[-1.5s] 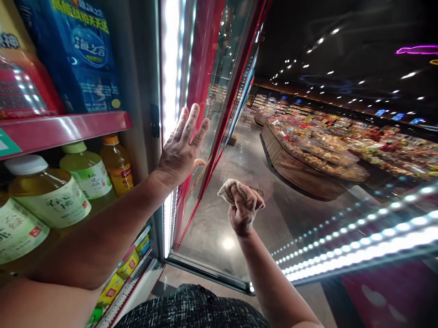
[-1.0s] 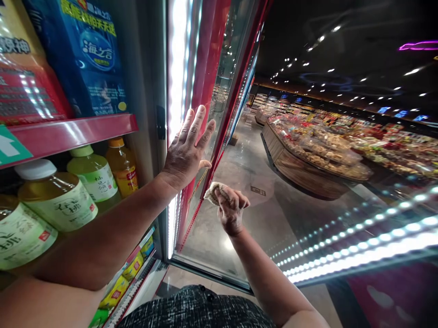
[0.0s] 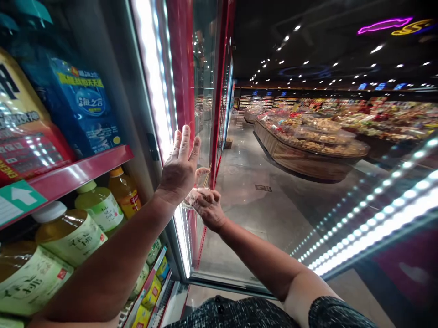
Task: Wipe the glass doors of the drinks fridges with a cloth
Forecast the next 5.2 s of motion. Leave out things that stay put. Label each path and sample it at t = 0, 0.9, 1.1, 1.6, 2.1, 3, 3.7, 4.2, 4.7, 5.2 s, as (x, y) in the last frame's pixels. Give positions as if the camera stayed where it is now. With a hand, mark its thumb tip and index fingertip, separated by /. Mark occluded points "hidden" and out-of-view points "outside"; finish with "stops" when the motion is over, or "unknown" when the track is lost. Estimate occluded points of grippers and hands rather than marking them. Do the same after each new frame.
beige cleaning cloth: (198, 197) (226, 188) (235, 196) (276, 195) (306, 202) (360, 215) (409, 220) (432, 214) outside (398, 209)
left hand: (204, 166)/(205, 132) (206, 162)/(203, 132) (213, 170)/(202, 132) (215, 173)/(202, 131) (213, 172)/(195, 134) (241, 205)/(215, 177) (248, 204)/(216, 177) (245, 204)/(213, 177) (246, 204)/(213, 178) (242, 202)/(219, 179)
right hand: (190, 206)/(184, 202) (221, 194)/(214, 188) (231, 200)/(224, 193) (266, 200)/(260, 193) (296, 207)/(298, 197) (349, 217)/(353, 207) (394, 223)/(392, 214) (423, 218)/(412, 206) (420, 205)/outside (391, 211)/(393, 200)

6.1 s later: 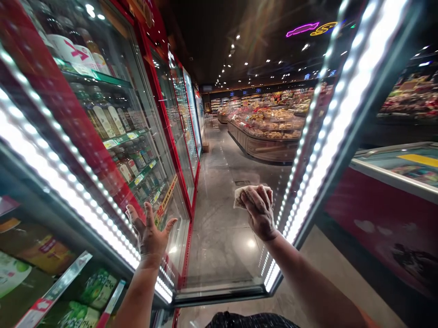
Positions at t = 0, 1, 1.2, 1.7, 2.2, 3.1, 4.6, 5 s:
beige cleaning cloth: (249, 197) (237, 197) (221, 197) (199, 208) (189, 207) (168, 202) (138, 204) (130, 214)
left hand: (175, 216)/(145, 200) (171, 221)/(147, 205) (170, 221)/(147, 205) (155, 226)/(149, 205) (150, 225)/(148, 208) (156, 222)/(124, 201) (110, 179)/(85, 142) (108, 177)/(84, 142)
right hand: (250, 202)/(239, 193) (237, 203)/(227, 195) (223, 205)/(212, 196) (205, 211)/(190, 205) (191, 211)/(175, 206) (170, 211)/(151, 207) (140, 214)/(121, 209) (129, 224)/(113, 221)

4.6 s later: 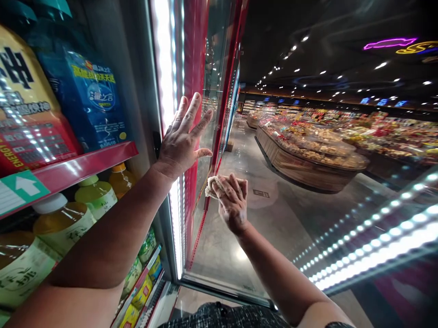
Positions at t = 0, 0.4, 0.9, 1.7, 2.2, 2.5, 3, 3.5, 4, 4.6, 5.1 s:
beige cleaning cloth: (223, 187) (208, 192) (195, 186) (212, 178) (228, 188) (253, 187) (269, 194) (279, 202) (304, 203) (360, 208) (392, 214)
left hand: (208, 154)/(212, 111) (207, 152)/(213, 111) (208, 150)/(219, 101) (210, 150)/(219, 100) (213, 152)/(220, 106) (225, 162)/(220, 106) (228, 168)/(217, 104) (231, 165)/(206, 121) (229, 173)/(208, 156) (245, 200)/(212, 166) (251, 200)/(212, 165)
right hand: (219, 196)/(210, 186) (204, 202)/(194, 194) (190, 199)/(183, 191) (206, 188)/(197, 178) (225, 195)/(218, 184) (247, 194)/(241, 182) (265, 201)/(259, 190) (281, 209)/(272, 198) (302, 209)/(294, 199) (349, 212)/(351, 201) (380, 217)/(384, 209)

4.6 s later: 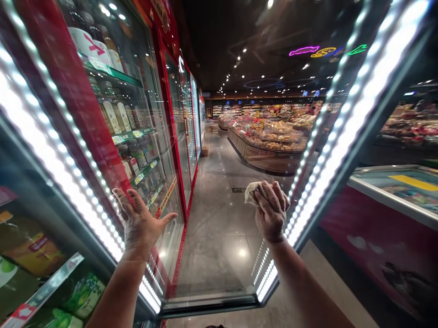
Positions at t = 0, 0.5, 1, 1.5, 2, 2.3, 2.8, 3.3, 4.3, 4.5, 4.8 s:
beige cleaning cloth: (261, 194) (284, 192) (301, 192) (308, 185) (289, 190) (298, 175) (262, 188) (234, 196) (203, 180) (180, 195) (172, 186)
left hand: (177, 211)/(128, 187) (177, 210)/(128, 186) (180, 212)/(130, 187) (179, 213)/(133, 188) (178, 215)/(131, 191) (177, 217)/(132, 191) (173, 219)/(134, 194) (163, 219)/(137, 198) (162, 216)/(121, 200) (163, 216)/(123, 200) (164, 216)/(127, 200)
right hand: (258, 199)/(251, 190) (280, 197)/(277, 190) (299, 199)/(296, 192) (303, 190)/(303, 181) (290, 191)/(287, 185) (289, 182)/(292, 171) (260, 189)/(257, 179) (232, 197)/(227, 188) (202, 186)/(191, 175) (186, 197)/(169, 189) (177, 192)/(160, 183)

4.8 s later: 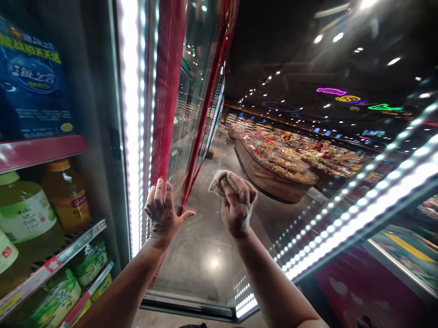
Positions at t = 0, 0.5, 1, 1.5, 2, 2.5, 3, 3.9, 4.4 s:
beige cleaning cloth: (228, 185) (213, 190) (212, 190) (188, 190) (167, 179) (152, 173) (165, 175) (223, 181) (243, 181)
left hand: (196, 208)/(169, 182) (188, 208)/(170, 182) (185, 150)/(185, 108) (179, 143)/(182, 105) (186, 135)/(187, 106) (191, 139)/(191, 103) (189, 145)/(188, 105) (195, 156)/(189, 103) (202, 156)/(188, 98)
right hand: (226, 192)/(222, 179) (210, 194)/(202, 182) (210, 195)/(201, 183) (180, 195)/(174, 184) (159, 189)/(151, 175) (144, 180)/(137, 168) (158, 181)/(147, 168) (211, 185)/(208, 172) (231, 186)/(234, 172)

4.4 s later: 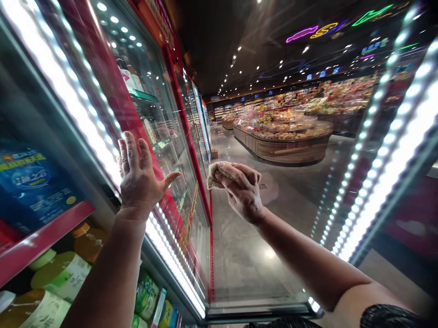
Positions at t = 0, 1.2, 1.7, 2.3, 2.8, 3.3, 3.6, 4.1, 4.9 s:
beige cleaning cloth: (227, 176) (301, 168) (323, 166) (356, 171) (365, 162) (373, 138) (350, 161) (356, 142) (333, 145)
left hand: (183, 171)/(146, 133) (182, 173)/(161, 164) (198, 188)/(165, 170) (206, 197)/(168, 173) (206, 198)/(171, 184) (203, 200)/(174, 186) (204, 201)/(179, 186) (209, 207)/(182, 188) (206, 208)/(184, 196)
right hand: (222, 185)/(213, 173) (291, 174)/(291, 164) (312, 171)/(313, 162) (350, 173)/(344, 167) (364, 167)/(359, 158) (369, 149)/(366, 135) (339, 164)/(341, 152) (343, 151)/(341, 139) (323, 153)/(323, 140)

